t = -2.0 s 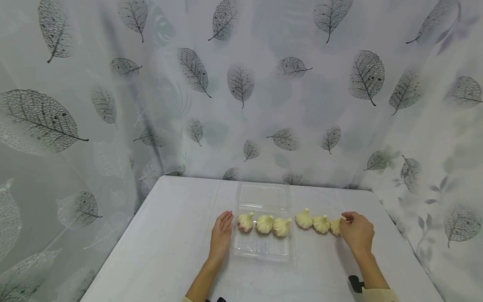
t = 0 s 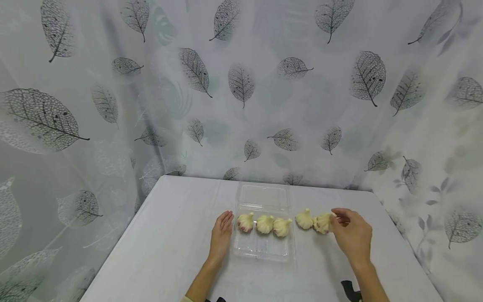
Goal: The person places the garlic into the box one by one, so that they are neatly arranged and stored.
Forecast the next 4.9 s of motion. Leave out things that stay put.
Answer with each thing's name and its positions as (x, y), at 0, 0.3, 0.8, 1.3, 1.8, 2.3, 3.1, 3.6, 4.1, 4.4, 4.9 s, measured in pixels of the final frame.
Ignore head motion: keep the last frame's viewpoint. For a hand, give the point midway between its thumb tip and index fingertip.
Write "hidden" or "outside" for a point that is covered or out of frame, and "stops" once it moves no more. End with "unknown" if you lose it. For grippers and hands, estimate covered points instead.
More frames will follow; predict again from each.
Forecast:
garlic bulb: (325, 222) (320, 223) (311, 225) (304, 224) (297, 225) (291, 227) (283, 234) (279, 239) (277, 243) stops
right hand: (336, 215) (328, 217) (319, 217) (312, 217) (304, 218) (298, 220) (288, 226) (284, 230) (281, 235) stops

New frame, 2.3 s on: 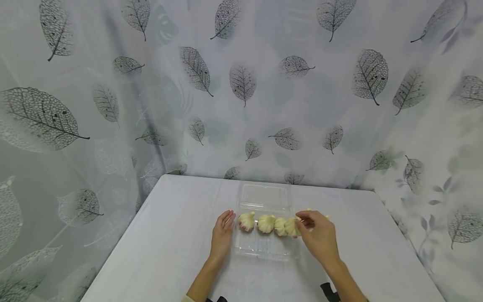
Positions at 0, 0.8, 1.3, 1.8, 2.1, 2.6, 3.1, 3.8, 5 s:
garlic bulb: (293, 226) (285, 234) (281, 238) (279, 243) stops
right hand: (299, 219) (290, 225) (286, 229) (283, 234) (282, 237) (284, 235) (291, 229) (316, 218) (327, 218)

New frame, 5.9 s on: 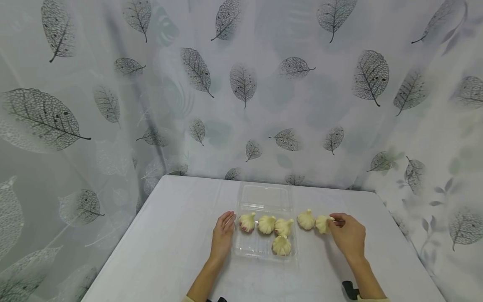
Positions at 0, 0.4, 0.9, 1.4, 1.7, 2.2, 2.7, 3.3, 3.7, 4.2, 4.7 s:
garlic bulb: (323, 224) (321, 222) (316, 221) (308, 222) (304, 223) (296, 223) (286, 224) (277, 225) (271, 227) (266, 233) (264, 240)
right hand: (333, 219) (332, 216) (327, 216) (319, 216) (315, 217) (307, 217) (296, 218) (284, 219) (278, 222) (272, 226) (270, 232)

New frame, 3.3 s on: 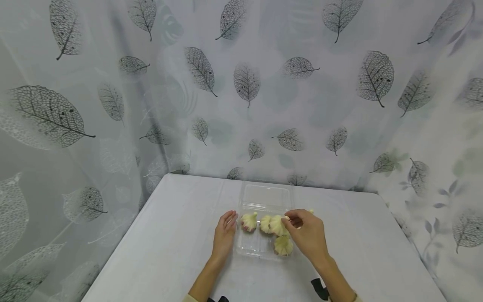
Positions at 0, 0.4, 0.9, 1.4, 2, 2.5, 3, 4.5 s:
garlic bulb: (279, 225) (273, 227) (268, 233) (266, 240) (264, 242) stops
right hand: (287, 219) (281, 222) (274, 226) (272, 232) (269, 235) (268, 237) (270, 236) (315, 213)

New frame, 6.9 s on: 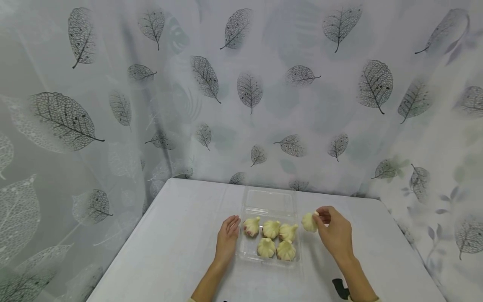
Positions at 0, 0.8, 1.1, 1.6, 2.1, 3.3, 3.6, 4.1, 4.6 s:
garlic bulb: (310, 221) (300, 222) (294, 223) (286, 224) (278, 224) (258, 230) (253, 235) (249, 242) (248, 247)
right hand: (318, 215) (308, 215) (303, 215) (293, 217) (284, 217) (264, 223) (258, 228) (252, 236) (252, 238)

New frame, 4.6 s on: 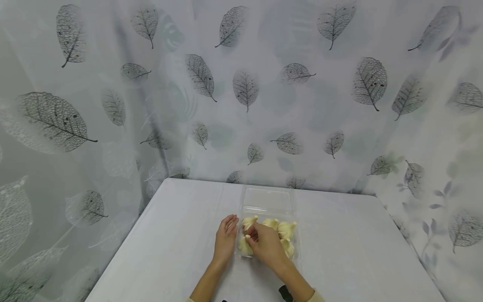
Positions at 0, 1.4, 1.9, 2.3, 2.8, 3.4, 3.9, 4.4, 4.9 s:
left hand: (237, 221) (236, 218) (236, 207) (240, 204) (244, 205) (244, 204) (244, 203) (244, 205) (242, 212)
right hand: (250, 237) (283, 216) (306, 207) (305, 212) (300, 213) (300, 213) (300, 213) (299, 213) (299, 217)

